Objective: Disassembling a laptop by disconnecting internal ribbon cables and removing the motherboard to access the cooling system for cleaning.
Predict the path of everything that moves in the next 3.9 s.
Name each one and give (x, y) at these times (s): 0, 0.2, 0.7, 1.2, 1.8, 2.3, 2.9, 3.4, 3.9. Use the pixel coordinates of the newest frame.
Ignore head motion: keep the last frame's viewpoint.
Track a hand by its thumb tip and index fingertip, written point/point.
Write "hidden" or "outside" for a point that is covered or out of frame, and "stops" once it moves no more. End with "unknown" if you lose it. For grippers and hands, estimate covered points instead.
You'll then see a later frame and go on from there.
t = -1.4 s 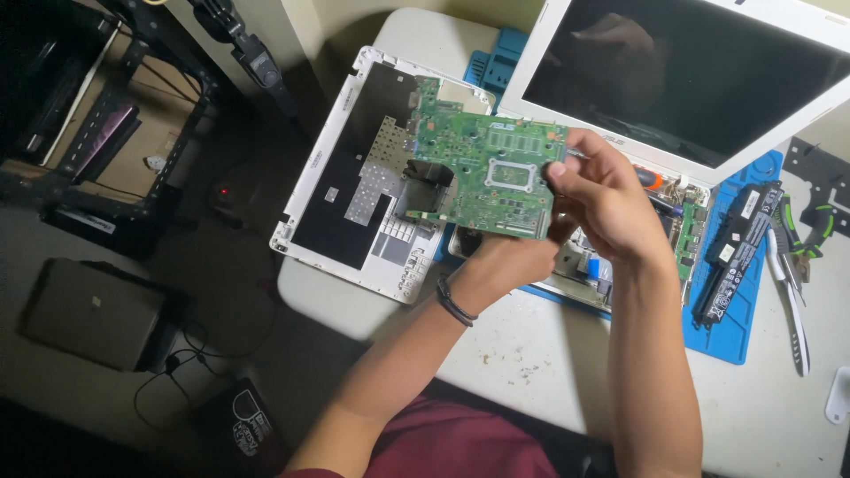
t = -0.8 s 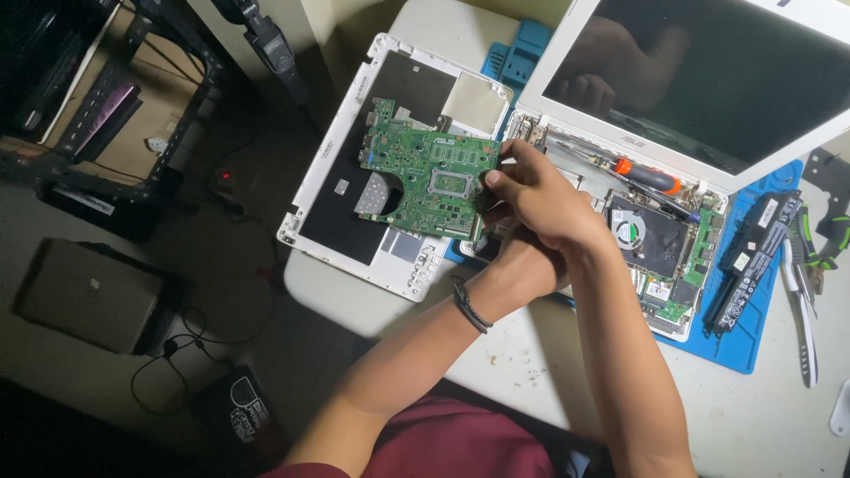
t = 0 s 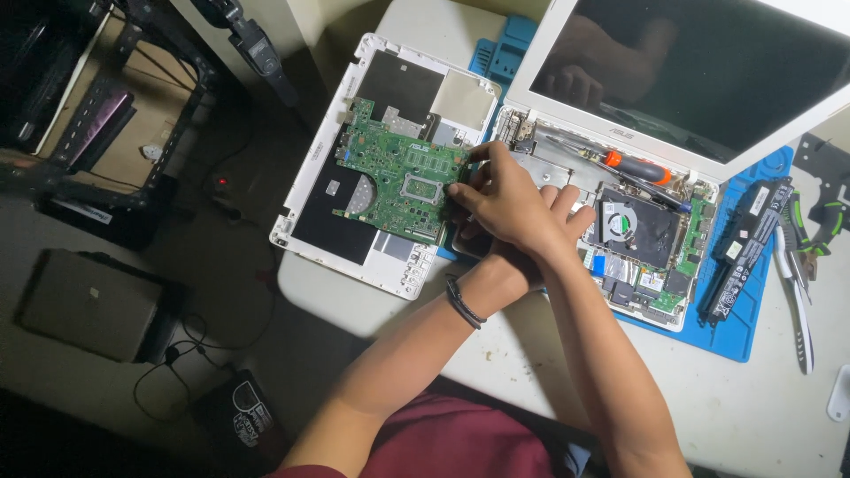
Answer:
green laptop motherboard: (400, 177) (403, 178) (429, 179) stops
small laptop cooling fan: (619, 223) (619, 223) (619, 223) (617, 228) (610, 217) (610, 193) (587, 166) (592, 189) (596, 198)
left hand: (581, 227)/(572, 226) (573, 239)/(574, 227) (575, 249)/(577, 223) (591, 218)/(592, 206) (615, 217)/(616, 197) (617, 192)/(617, 183) (603, 166)/(605, 151) (610, 194)/(626, 181) (611, 200)/(635, 188)
right hand: (454, 186)/(475, 159) (456, 188)/(474, 163) (505, 183)/(504, 164) (644, 239)/(657, 225) (640, 217)/(646, 202) (668, 194)/(674, 173) (670, 198)/(661, 182) (703, 219)/(692, 212) (689, 215)/(677, 206)

